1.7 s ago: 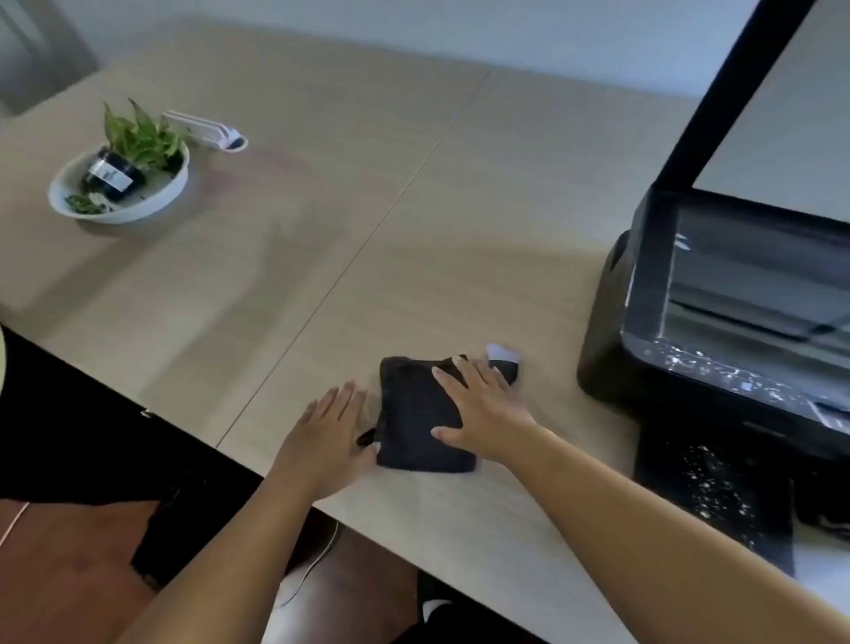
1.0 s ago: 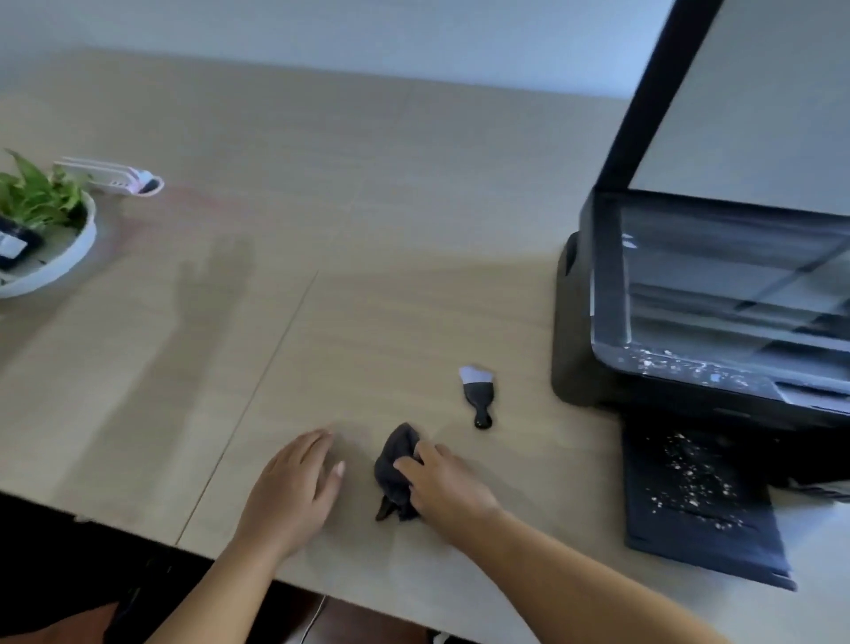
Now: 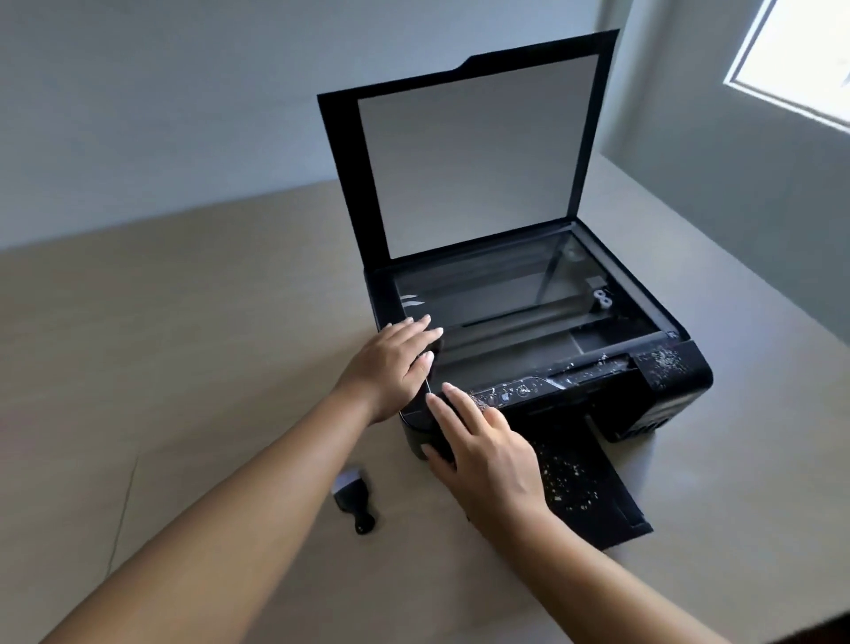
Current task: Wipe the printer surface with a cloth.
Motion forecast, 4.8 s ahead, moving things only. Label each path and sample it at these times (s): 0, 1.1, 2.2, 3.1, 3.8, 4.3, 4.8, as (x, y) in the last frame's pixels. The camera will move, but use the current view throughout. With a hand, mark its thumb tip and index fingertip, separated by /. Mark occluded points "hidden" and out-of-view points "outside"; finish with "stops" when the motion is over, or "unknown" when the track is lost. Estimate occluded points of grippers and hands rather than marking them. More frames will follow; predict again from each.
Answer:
dark gray cloth: (458, 422) (464, 406) (462, 410) (472, 407) (498, 411) (481, 406) (449, 418)
right hand: (429, 455)/(434, 403) (466, 437)/(466, 394) (446, 443)/(440, 401) (462, 437)/(456, 399) (492, 457)/(476, 401) (471, 439)/(463, 399) (438, 442)/(434, 412)

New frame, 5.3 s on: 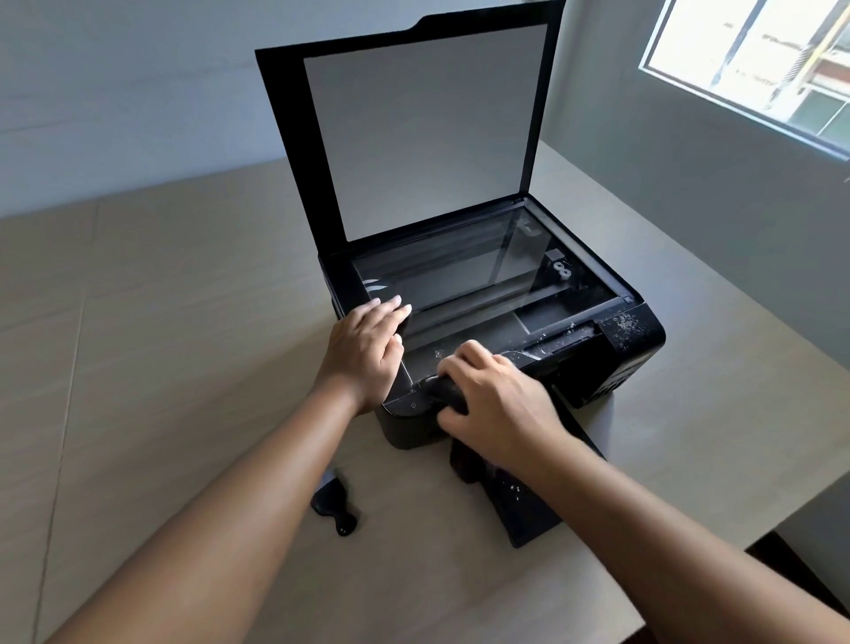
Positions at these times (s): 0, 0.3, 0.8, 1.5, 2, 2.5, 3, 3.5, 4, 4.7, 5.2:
dark gray cloth: (454, 398) (467, 386) (474, 383) (517, 365) (553, 349) (555, 355) (566, 334) (558, 355) (558, 338) (571, 345) (562, 344)
left hand: (393, 334)/(405, 306) (394, 332)/(404, 307) (397, 333)/(406, 306) (412, 340)/(406, 306) (462, 403)/(430, 318) stops
right hand: (443, 408)/(443, 379) (455, 395)/(456, 373) (470, 401)/(465, 375) (503, 393)/(501, 351) (550, 384)/(538, 338) (550, 385)/(535, 345) (566, 350)/(561, 321) (593, 349)/(562, 332) (534, 348)/(558, 317) (546, 343)/(561, 331) (555, 373)/(559, 332)

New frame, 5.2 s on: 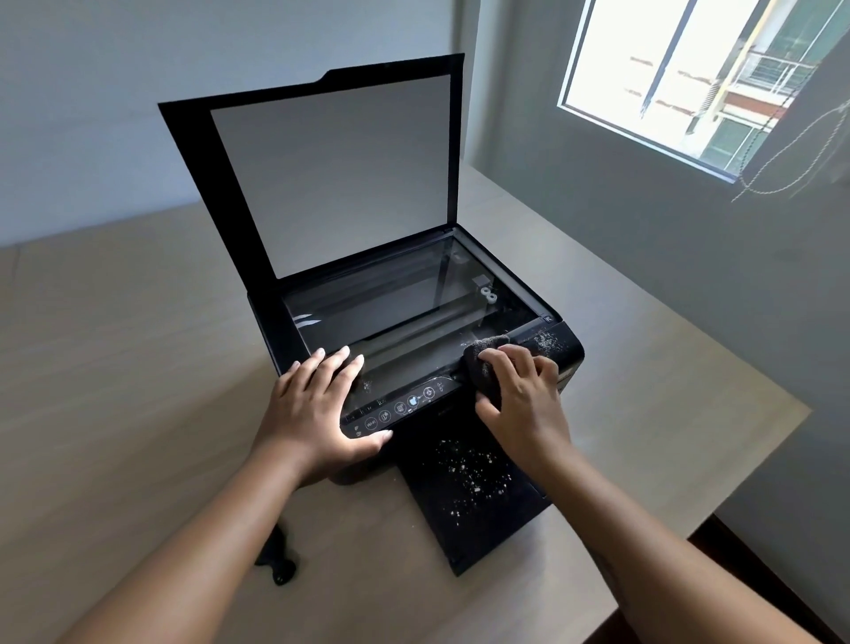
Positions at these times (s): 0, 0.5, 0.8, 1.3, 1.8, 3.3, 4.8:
dark gray cloth: (486, 367) (487, 353) (483, 351) (464, 369) (476, 377) (450, 380) (471, 386)
left hand: (388, 431)/(359, 351) (399, 425)/(345, 336) (404, 423)/(343, 337) (405, 419)/(342, 336) (406, 419)/(342, 337) (375, 445)/(336, 344) (368, 451)/(336, 345)
right hand: (482, 395)/(483, 355) (481, 369)/(473, 331) (479, 367)/(466, 332) (469, 386)/(441, 353) (478, 402)/(460, 365) (454, 417)/(430, 376) (474, 409)/(454, 377)

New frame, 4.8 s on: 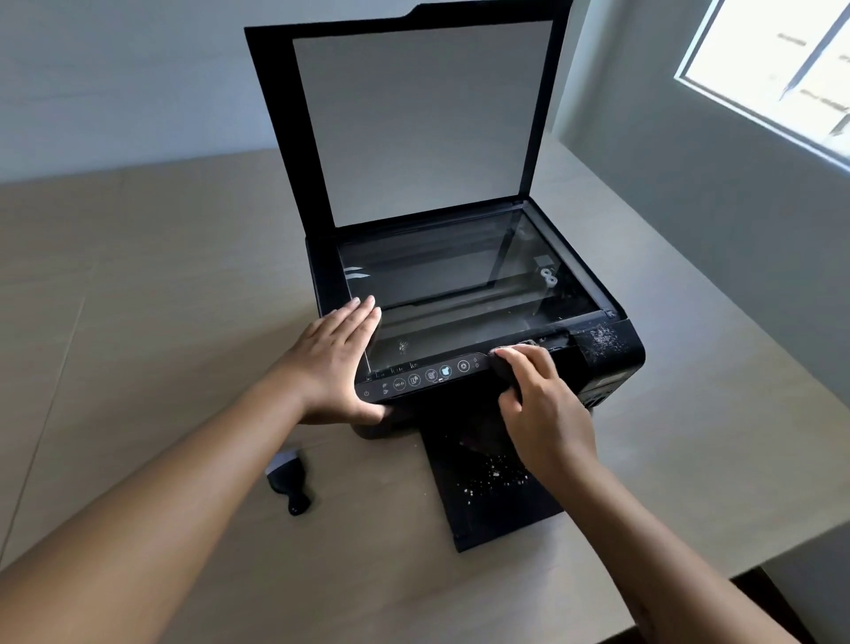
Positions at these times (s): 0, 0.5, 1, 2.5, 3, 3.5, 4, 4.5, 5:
dark gray cloth: (511, 368) (521, 363) (520, 366) (551, 346) (556, 343) (520, 355) (521, 356) (541, 361) (558, 350)
left hand: (393, 409)/(380, 300) (466, 384)/(417, 287) stops
right hand: (510, 391)/(495, 354) (520, 370)/(502, 347) (513, 367)/(501, 350) (541, 358)/(545, 341) (546, 358)/(544, 338) (527, 383)/(512, 347) (525, 391)/(511, 350) (512, 403)/(523, 356) (562, 376)/(551, 335)

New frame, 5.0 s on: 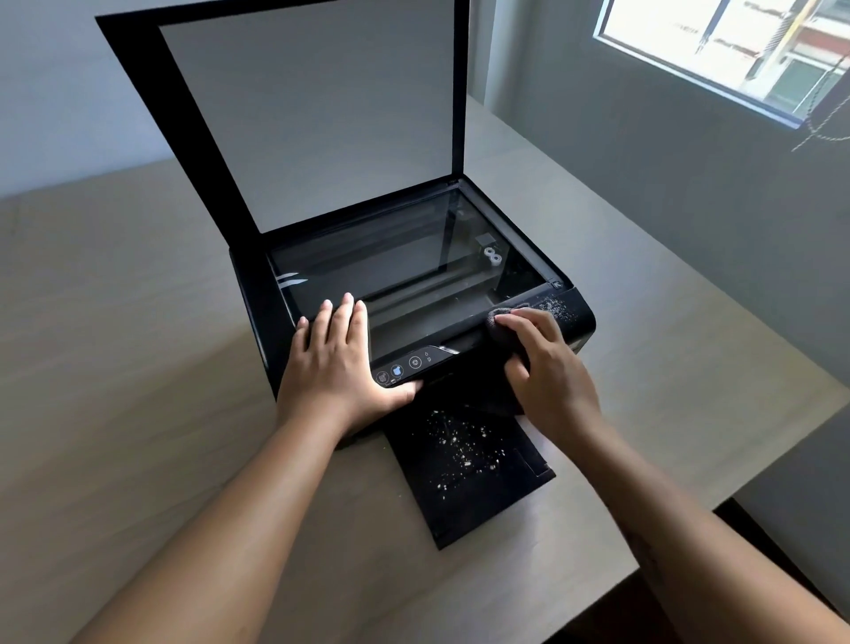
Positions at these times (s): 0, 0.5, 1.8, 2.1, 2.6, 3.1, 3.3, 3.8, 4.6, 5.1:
dark gray cloth: (507, 332) (487, 340) (561, 338) (541, 317) (545, 333) (522, 332) (489, 339) (514, 346) (557, 333) (540, 340)
left hand: (421, 381)/(356, 295) (421, 382)/(355, 295) (436, 378)/(368, 298) (459, 333)/(395, 292) (442, 328)/(395, 301) (446, 339)/(399, 299) (431, 383)/(393, 312) (429, 391)/(392, 316) (428, 381)/(388, 309) (432, 380)/(391, 308)
right hand: (514, 358)/(498, 317) (492, 366)/(479, 329) (591, 312)/(575, 274) (530, 330)/(524, 303) (533, 320)/(532, 303) (511, 330)/(511, 319) (490, 347)/(484, 329) (509, 338)/(511, 320) (558, 302)/(555, 294) (525, 308)/(532, 307)

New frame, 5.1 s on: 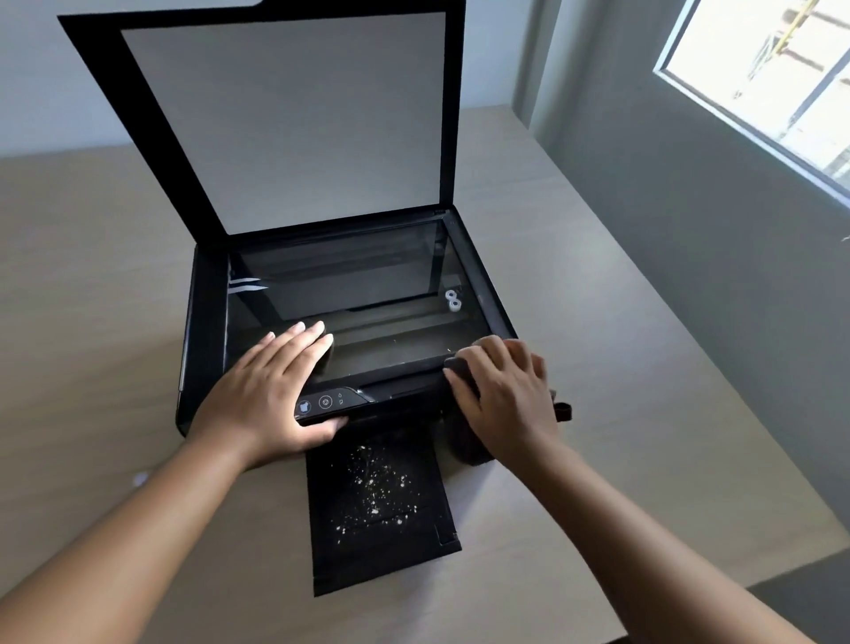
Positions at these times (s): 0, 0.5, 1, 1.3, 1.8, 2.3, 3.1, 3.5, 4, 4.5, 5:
dark gray cloth: (467, 405) (468, 398) (461, 409) (474, 414) (457, 407) (469, 397) (431, 375) (374, 379) (352, 394) (427, 409) (489, 409)
left hand: (343, 422)/(326, 337) (342, 422)/(327, 338) (341, 424)/(323, 338) (340, 423)/(324, 338) (338, 423)/(323, 340) (339, 423)/(323, 342) (340, 424)/(323, 339) (280, 434)/(266, 324) (279, 431)/(268, 321) (317, 426)/(291, 331) (317, 426)/(290, 329)
right hand: (457, 368)/(470, 367) (456, 393)/(458, 378) (456, 378)/(461, 370) (476, 375)/(470, 365) (455, 385)/(472, 353) (484, 365)/(488, 341) (424, 383)/(432, 355) (365, 393)/(374, 365) (349, 403)/(349, 375) (427, 397)/(422, 367) (517, 388)/(505, 353)

